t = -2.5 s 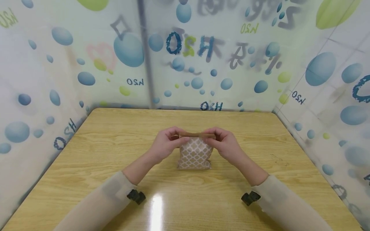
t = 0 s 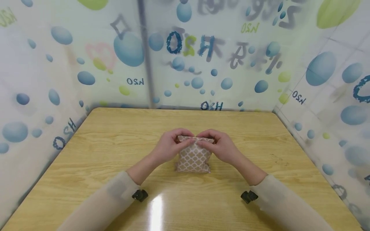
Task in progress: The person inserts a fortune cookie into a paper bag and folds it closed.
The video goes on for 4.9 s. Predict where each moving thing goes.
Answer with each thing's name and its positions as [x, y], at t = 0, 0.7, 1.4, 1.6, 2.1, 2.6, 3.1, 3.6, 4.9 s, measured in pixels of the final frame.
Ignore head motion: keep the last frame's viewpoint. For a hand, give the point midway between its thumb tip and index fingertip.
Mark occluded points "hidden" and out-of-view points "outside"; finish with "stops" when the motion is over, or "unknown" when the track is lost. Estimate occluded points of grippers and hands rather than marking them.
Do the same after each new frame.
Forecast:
left hand: [190, 139] [190, 140] [189, 139] [188, 139] [181, 137] [180, 136] [180, 137] [179, 136] [179, 133]
right hand: [194, 140] [194, 140] [200, 138] [202, 138] [205, 139] [207, 139] [207, 138] [207, 138] [204, 136]

